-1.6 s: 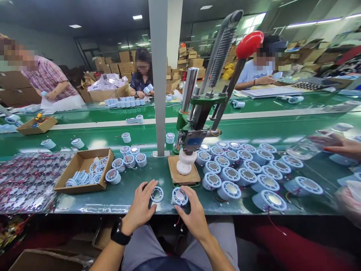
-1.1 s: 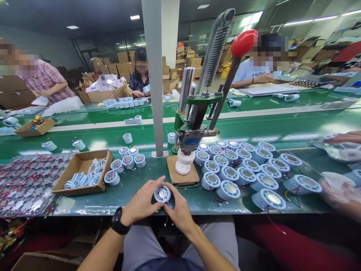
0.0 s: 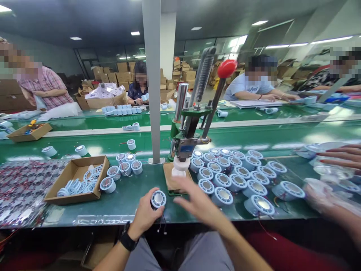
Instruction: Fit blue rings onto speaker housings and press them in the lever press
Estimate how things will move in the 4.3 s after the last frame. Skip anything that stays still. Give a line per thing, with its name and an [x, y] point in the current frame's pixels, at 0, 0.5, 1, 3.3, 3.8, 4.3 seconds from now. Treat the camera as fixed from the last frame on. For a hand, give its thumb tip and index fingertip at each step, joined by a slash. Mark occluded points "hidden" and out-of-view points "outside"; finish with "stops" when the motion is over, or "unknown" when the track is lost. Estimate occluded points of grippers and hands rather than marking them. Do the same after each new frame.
press lever with red knob: [218, 96] [212, 103] hidden [215, 101] stops
blue slotted ring: [159, 199] [180, 169] [180, 173] hidden hidden hidden
blue speaker housing: [158, 202] [180, 174] [180, 177] hidden hidden hidden
left hand: [160, 205]/[159, 189] [186, 174]/[184, 162] [184, 179]/[179, 158] unknown
right hand: [178, 195]/[170, 177] [219, 50]/[200, 65] unknown

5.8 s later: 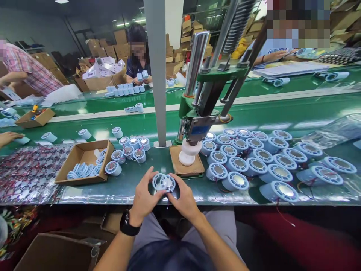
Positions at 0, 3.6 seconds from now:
blue slotted ring: [161, 182] [189, 152]
blue speaker housing: [168, 185] [188, 157]
blue speaker housing: [117, 132] [137, 131]
left hand: [161, 187]/[153, 167] [148, 117]/[145, 116]
right hand: [169, 191]/[168, 176] [183, 155]/[195, 141]

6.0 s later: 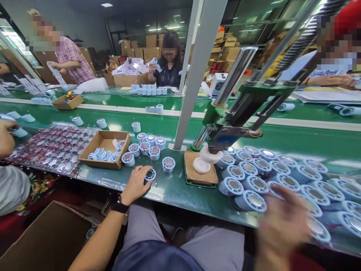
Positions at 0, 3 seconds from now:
press lever with red knob: [299, 78] [302, 176]
blue slotted ring: [149, 175] [225, 158]
left hand: [148, 180]/[152, 168] [145, 126]/[145, 120]

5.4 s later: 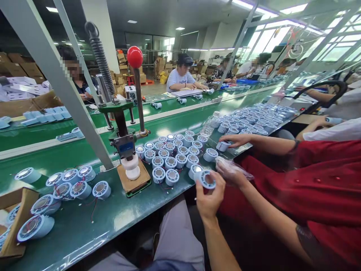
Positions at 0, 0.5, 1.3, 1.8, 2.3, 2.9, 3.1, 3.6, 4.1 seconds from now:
blue slotted ring: [208, 179] [212, 160] hidden hidden hidden hidden hidden hidden hidden
blue speaker housing: [206, 181] [211, 162] hidden hidden hidden hidden hidden hidden hidden
blue slotted ring: hidden [72, 233] [83, 237] [99, 223] [100, 219] [121, 206] stops
blue speaker housing: [102, 190] [102, 190] [100, 191] [119, 213] stops
right hand: [199, 180]/[209, 172] [204, 159]/[210, 159] [97, 204]/[90, 194] [114, 220]/[108, 219] [116, 217]/[115, 201] [120, 216]/[117, 197] stops

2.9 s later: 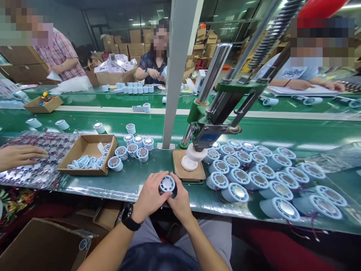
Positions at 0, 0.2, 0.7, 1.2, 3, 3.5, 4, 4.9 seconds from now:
press lever with red knob: [276, 66] [276, 66] [276, 66] [276, 66] hidden [270, 79] [271, 64] [279, 65]
blue slotted ring: [167, 183] [168, 183] [167, 183] [167, 184] [191, 159] [191, 159] [191, 159] [247, 204]
blue speaker housing: [168, 187] [168, 187] [167, 187] [167, 187] [190, 163] [190, 163] [190, 163] [240, 201]
blue speaker housing: [131, 129] [131, 129] [131, 129] [131, 129] [131, 129] [153, 130] [157, 163] [157, 162]
left hand: [167, 190]/[171, 173] [167, 190]/[172, 173] [167, 190]/[170, 172] [166, 191]/[167, 169] [138, 128]/[138, 119] [159, 127]/[156, 124] [160, 168]/[155, 157] [102, 150]/[100, 154]

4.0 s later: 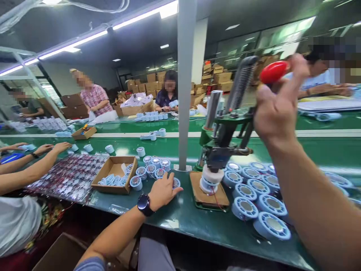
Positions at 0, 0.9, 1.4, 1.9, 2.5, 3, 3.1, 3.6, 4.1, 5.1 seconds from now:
press lever with red knob: [257, 105] [264, 105] [264, 105] [264, 105] [264, 105] [264, 105] [264, 105] [264, 105] [264, 105] [264, 209]
blue slotted ring: [210, 181] [281, 239] outside hidden hidden hidden hidden hidden hidden hidden
blue speaker housing: [209, 186] [273, 235] outside hidden hidden hidden hidden hidden hidden hidden
blue slotted ring: hidden hidden [162, 205] [163, 205] [159, 202] [182, 205] [185, 207] [185, 207] [188, 191] [210, 182]
blue speaker housing: [175, 184] [175, 184] [175, 184] [175, 184] [180, 207] [183, 211] [184, 213] [185, 213] [188, 195] [209, 187]
left hand: [178, 190]/[173, 179] [125, 170]/[123, 173] [160, 197]/[156, 204] [165, 214]/[164, 195] [156, 214]/[156, 193] [183, 215]/[179, 194] [186, 218]/[183, 199] [187, 219]/[183, 202] [193, 200]/[186, 188] [166, 156]/[169, 148]
right hand: [256, 111]/[281, 80] [257, 233]/[275, 223] outside [304, 230]/[295, 205] [178, 213]/[175, 212] [182, 217]/[185, 200] [182, 218]/[185, 199] [181, 216]/[190, 194] [233, 149]/[234, 128] [283, 259]/[273, 253]

